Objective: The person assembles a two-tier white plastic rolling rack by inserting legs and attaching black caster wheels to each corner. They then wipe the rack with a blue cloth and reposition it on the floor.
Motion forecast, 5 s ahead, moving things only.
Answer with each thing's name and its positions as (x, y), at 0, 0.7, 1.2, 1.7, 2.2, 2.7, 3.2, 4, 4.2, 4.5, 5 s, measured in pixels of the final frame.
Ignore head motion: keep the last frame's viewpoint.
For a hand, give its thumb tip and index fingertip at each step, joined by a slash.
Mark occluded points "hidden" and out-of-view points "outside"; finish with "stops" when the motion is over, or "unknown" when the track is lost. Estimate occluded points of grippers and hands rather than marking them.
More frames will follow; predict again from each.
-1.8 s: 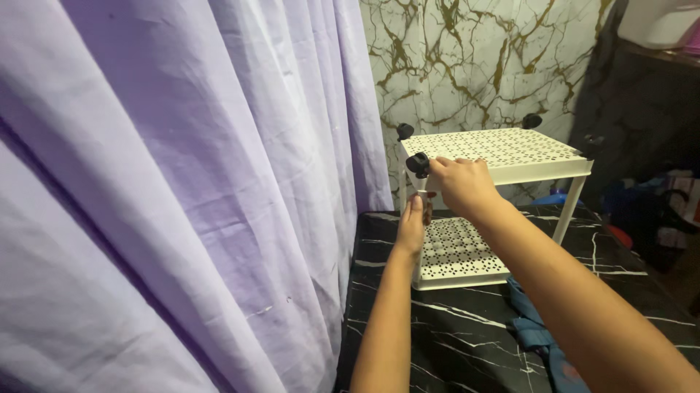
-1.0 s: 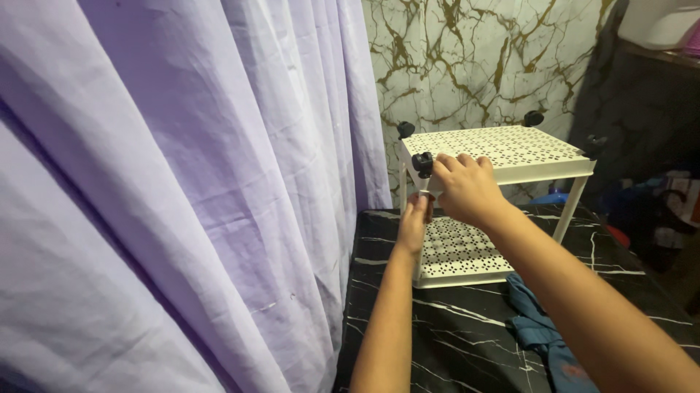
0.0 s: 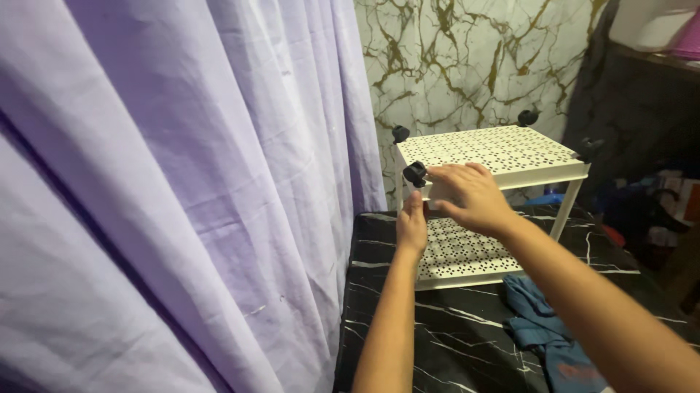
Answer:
white two-tier plastic rack with black caster wheels: (487, 196) (453, 198) (457, 197) (456, 195) (455, 196) (456, 199) (463, 195) (449, 201) (465, 204) (474, 209) (475, 208)
left hand: (416, 195)/(423, 196) (377, 195)/(392, 197) (376, 194)/(390, 193) (377, 195)/(390, 193) (375, 196)/(391, 194) (379, 197)/(393, 197) (386, 192)/(381, 187) (421, 204)/(431, 196) (421, 203)/(430, 208) (404, 207)/(424, 201) (415, 210)/(430, 206)
right hand: (435, 208)/(430, 172) (545, 177)/(548, 164) (555, 171)/(541, 177) (556, 176)/(540, 186) (573, 173)/(536, 186) (564, 172)/(537, 185) (568, 175)/(547, 182) (508, 208)/(537, 199) (464, 215)/(472, 191) (455, 191)/(442, 169) (467, 177)/(445, 158)

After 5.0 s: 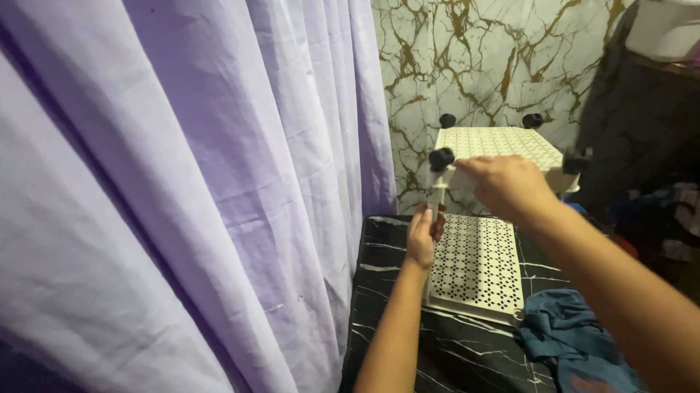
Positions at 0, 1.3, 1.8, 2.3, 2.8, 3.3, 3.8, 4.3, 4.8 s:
white two-tier plastic rack with black caster wheels: (489, 212) (484, 212) (479, 212) (477, 209) (477, 189) (480, 219) (477, 221) (481, 218) (482, 213)
left hand: (427, 212)/(442, 209) (423, 196)/(440, 217) (431, 200)/(447, 201) (446, 249)/(440, 257) (441, 186)/(458, 178) (431, 188)/(451, 195) (428, 186)/(437, 187) (418, 184)/(425, 182) (441, 194)/(433, 193)
right hand: (482, 180)/(460, 162) (482, 206)/(461, 186) (487, 211)/(466, 190) (492, 225)/(475, 195) (503, 260)/(484, 238) (471, 214)/(471, 200) (466, 212)/(471, 202) (459, 204)/(467, 195) (419, 180)/(441, 159)

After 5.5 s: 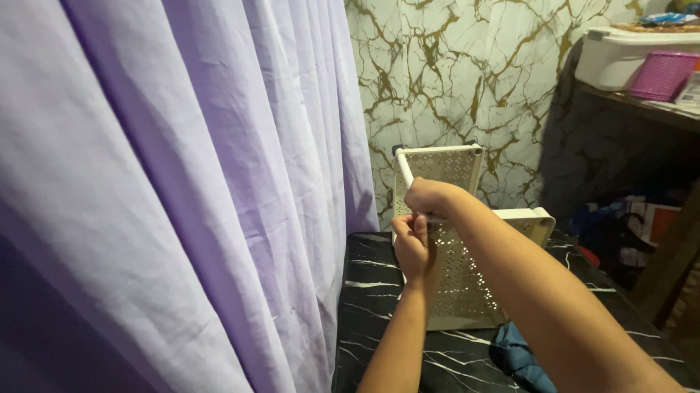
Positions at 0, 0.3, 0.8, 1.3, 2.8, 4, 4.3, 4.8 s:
white two-tier plastic rack with black caster wheels: (457, 233) (457, 230) (444, 180) (456, 226) (459, 225) (467, 210) (444, 220) (452, 219)
left hand: (421, 215)/(414, 218) (419, 216)/(414, 219) (421, 232)/(419, 230) (423, 303)/(425, 265) (438, 307)/(437, 275) (401, 258)/(389, 243) (389, 245)/(379, 235) (396, 257)/(398, 265)
right hand: (414, 201)/(415, 201) (411, 201)/(417, 206) (433, 191)/(443, 183) (423, 265)/(423, 277) (432, 274)/(424, 277) (495, 262)/(498, 261) (489, 277)/(483, 276) (505, 259)/(510, 257)

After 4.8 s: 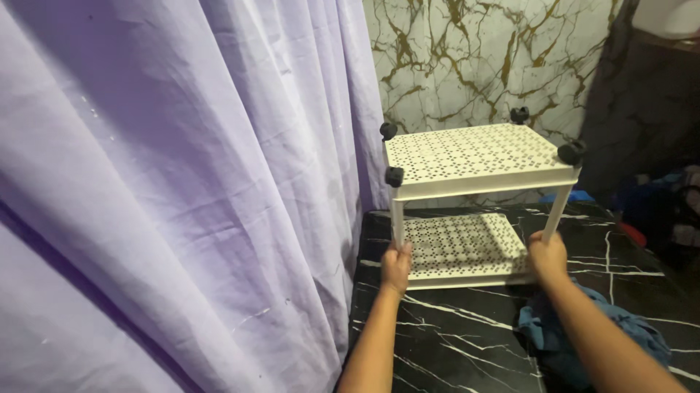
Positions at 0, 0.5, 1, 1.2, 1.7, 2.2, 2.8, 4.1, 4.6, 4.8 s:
white two-tier plastic rack with black caster wheels: (472, 199) (475, 203) (476, 196) (480, 197) (490, 202) (489, 198) (490, 199) (461, 200) (454, 201) (453, 200)
left hand: (410, 243)/(413, 250) (421, 253)/(421, 265) (422, 288)/(412, 263) (423, 291)/(418, 271) (427, 299)/(416, 259) (428, 297)/(423, 270) (427, 298)/(421, 276) (393, 205)/(394, 197) (404, 201)/(415, 206) (402, 200)/(416, 210)
right hand: (533, 241)/(539, 239) (421, 220)/(429, 207) (401, 239)/(397, 251) (401, 230)/(403, 249) (406, 227)/(408, 243) (405, 228)/(408, 245) (404, 231)/(406, 245) (481, 260)/(491, 266) (487, 253)/(496, 262) (487, 253)/(497, 262)

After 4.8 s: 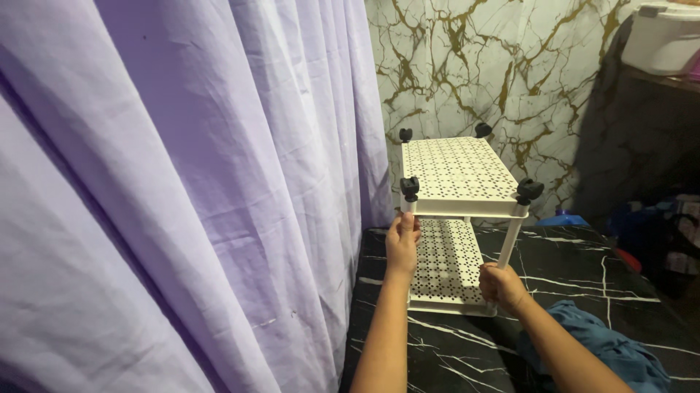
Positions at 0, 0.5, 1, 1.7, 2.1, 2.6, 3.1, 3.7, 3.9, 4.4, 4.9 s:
left hand: (406, 214)/(419, 225) (397, 201)/(419, 222) (399, 215)/(415, 224) stops
right hand: (484, 271)/(493, 281) (483, 271)/(492, 281) (483, 271)/(492, 282) (491, 262)/(487, 274) (490, 249)/(485, 252) (508, 221)/(507, 217) (515, 227)/(503, 224) (523, 226)/(506, 230) (521, 228)/(510, 231) (509, 229)/(504, 234) (509, 229)/(509, 227)

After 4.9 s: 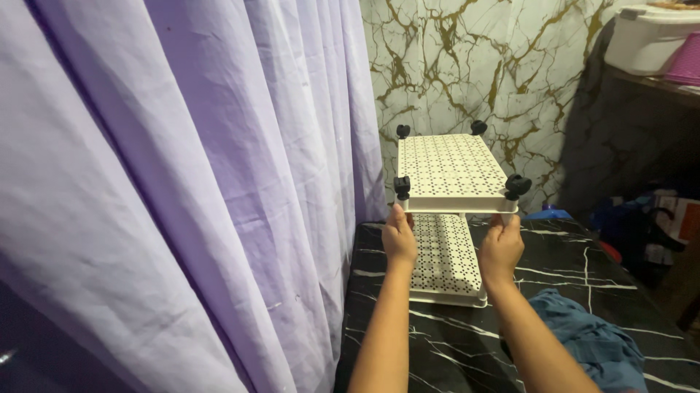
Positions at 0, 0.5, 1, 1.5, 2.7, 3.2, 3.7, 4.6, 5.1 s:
white two-tier plastic rack with black caster wheels: (447, 213) (448, 214) (448, 210) (446, 209) (446, 208) (444, 207) (464, 207) (455, 207) (455, 209)
left hand: (398, 207)/(410, 208) (400, 207)/(409, 209) (400, 203)/(411, 210) (398, 203)/(411, 204) (406, 203)/(410, 211) (397, 211)/(410, 214) (425, 213)/(436, 215) (435, 218)/(451, 228) (440, 214)/(457, 233)
right hand: (499, 219)/(499, 217) (497, 220)/(498, 219) (493, 220)/(487, 223) (492, 217)/(485, 226) (495, 209)/(492, 209) (499, 211)/(518, 201) (440, 220)/(448, 185) (473, 203)/(452, 184) (485, 204)/(463, 185)

